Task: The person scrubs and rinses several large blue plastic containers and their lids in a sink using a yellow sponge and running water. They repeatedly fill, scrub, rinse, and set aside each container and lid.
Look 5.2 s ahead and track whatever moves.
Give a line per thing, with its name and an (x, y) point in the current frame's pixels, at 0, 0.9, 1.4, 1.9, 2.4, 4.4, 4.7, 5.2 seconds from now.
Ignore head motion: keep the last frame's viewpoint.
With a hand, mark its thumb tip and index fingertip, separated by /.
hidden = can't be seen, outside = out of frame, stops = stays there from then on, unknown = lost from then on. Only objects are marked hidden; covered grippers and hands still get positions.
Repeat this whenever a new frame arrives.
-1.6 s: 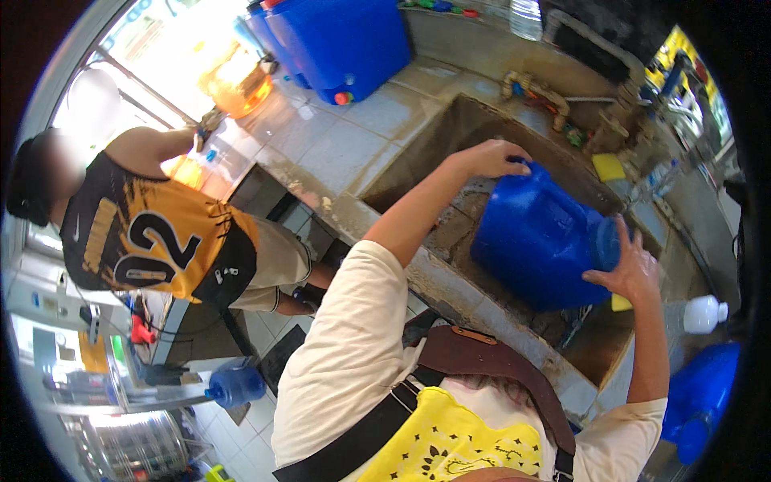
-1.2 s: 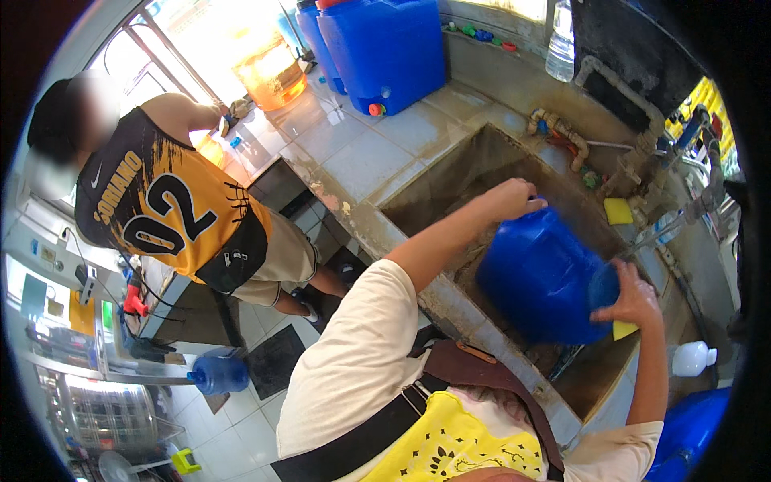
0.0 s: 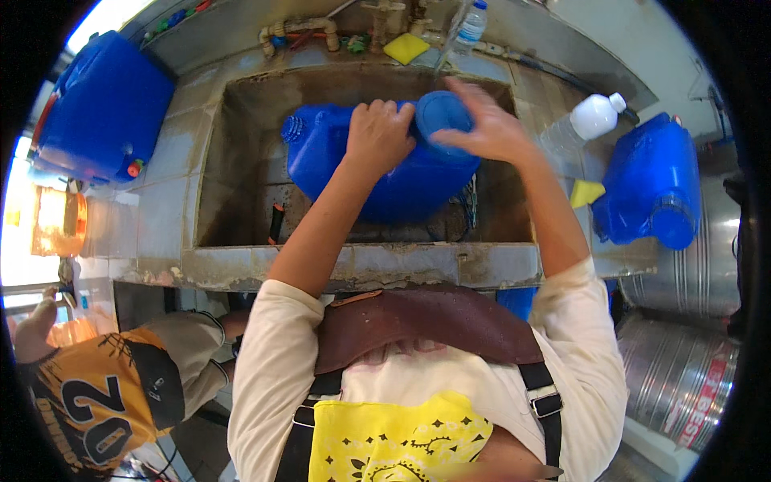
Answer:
large blue plastic jerrycan: (379, 163) (371, 160) (371, 160) (371, 160) (371, 160) (385, 168) (380, 138) (369, 136)
large round blue lid: (443, 123) hidden hidden hidden hidden hidden (369, 219) (369, 219)
yellow sponge with green scouring side: (585, 193) (580, 183) (590, 235) (588, 191) (590, 193) (432, 139) (466, 189) (494, 193)
white plastic soap bottle: (584, 123) (584, 123) (579, 115) (579, 120) (593, 129) (593, 137) stops
left hand: (406, 137)/(405, 114) (496, 112)/(493, 92) (575, 133)/(568, 97) (563, 110)/(585, 124) (571, 148)/(580, 110) (389, 107)/(373, 126) (389, 71)/(377, 64) (469, 91)/(446, 80)
right hand: (448, 138)/(457, 85) (560, 187)/(579, 178) (539, 232)/(556, 214) (578, 188)/(574, 174) (575, 185)/(581, 181) (408, 170)/(405, 136) (458, 207)/(455, 182) (478, 204)/(477, 188)

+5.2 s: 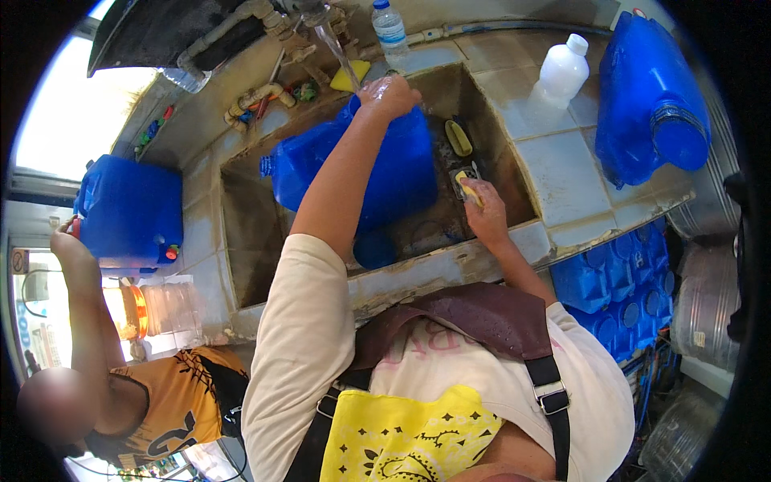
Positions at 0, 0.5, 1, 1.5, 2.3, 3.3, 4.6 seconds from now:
large blue plastic jerrycan: (355, 169) (390, 146) (354, 177) (347, 174) (346, 181) (349, 184) (392, 151)
yellow sponge with green scouring side: (467, 188) (384, 158) (432, 141) (451, 137) (446, 156) (417, 147) (411, 114)
left hand: (416, 92)/(394, 90) (327, 105)/(320, 120) (254, 167)/(266, 182) (246, 173)/(260, 186) (239, 194)/(251, 198) (250, 200)/(263, 203) (389, 88)/(371, 91)
right hand: (472, 198)/(465, 183) (398, 170)/(393, 140) (426, 127)/(433, 132) (449, 140)/(452, 139) (435, 162)/(440, 154) (415, 155)/(418, 148) (419, 134)/(422, 117)

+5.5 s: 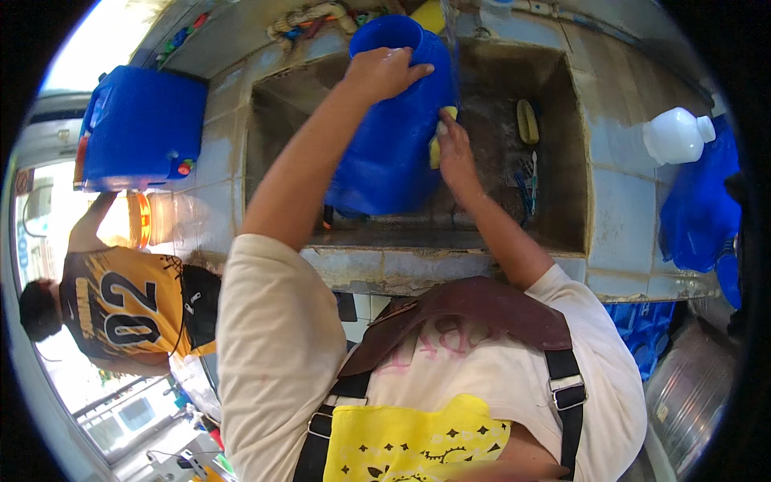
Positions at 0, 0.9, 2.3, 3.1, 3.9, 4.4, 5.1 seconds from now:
large blue plastic jerrycan: (392, 127) (375, 143) (370, 125) (397, 127) (374, 154) (402, 130) (404, 136)
yellow sponge with green scouring side: (441, 135) (430, 79) hidden (499, 115) hidden hidden hidden
left hand: (428, 70)/(400, 60) (427, 63)/(416, 64) (493, 70)/(475, 62) (456, 46)/(433, 59) (261, 153)/(267, 156) (277, 148)/(291, 144) (296, 112)/(316, 118)
right hand: (444, 134)/(443, 114) (451, 91)/(444, 80) (473, 142)/(484, 120) (489, 123)/(485, 100) (463, 126)/(462, 125) (505, 103)/(490, 98) (514, 127)/(511, 128)

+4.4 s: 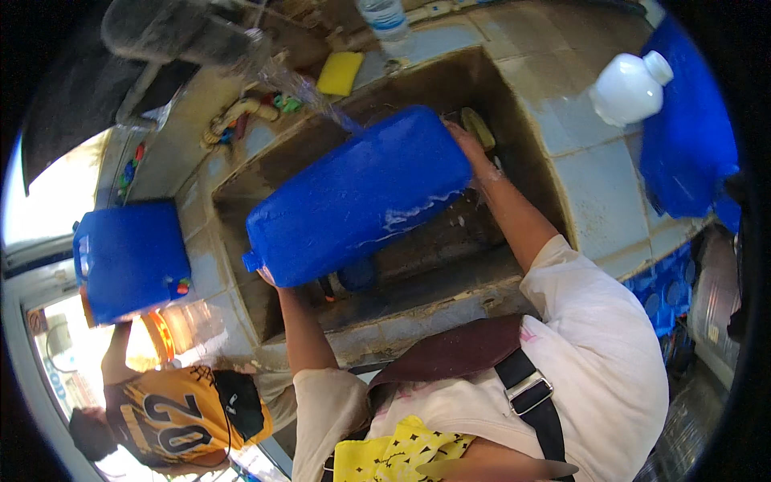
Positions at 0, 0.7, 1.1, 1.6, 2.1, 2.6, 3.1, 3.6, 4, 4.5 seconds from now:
large blue plastic jerrycan: (359, 195) (364, 199) (365, 226) (398, 172) (411, 169) (395, 175) (331, 193) (437, 190) (498, 204) (492, 182)
yellow sponge with green scouring side: hidden hidden (353, 148) hidden hidden hidden (586, 188) (586, 188) hidden hidden
left hand: (255, 251)/(267, 240) (258, 214)/(279, 210) (293, 174)/(314, 181) (349, 105)/(373, 103) (336, 98)/(383, 78) (312, 121)/(344, 113) (259, 193)/(283, 174) (288, 217)/(297, 217) (395, 182)/(388, 163) (408, 162)/(405, 155)
right hand: (445, 126)/(430, 126) (465, 142)/(464, 142) (366, 146)/(362, 128) (394, 139)/(385, 130) (374, 93)/(369, 83) (554, 146)/(555, 132) (338, 116)/(346, 101) (552, 171)/(544, 132) (608, 188)/(601, 153) (600, 169)/(591, 136)

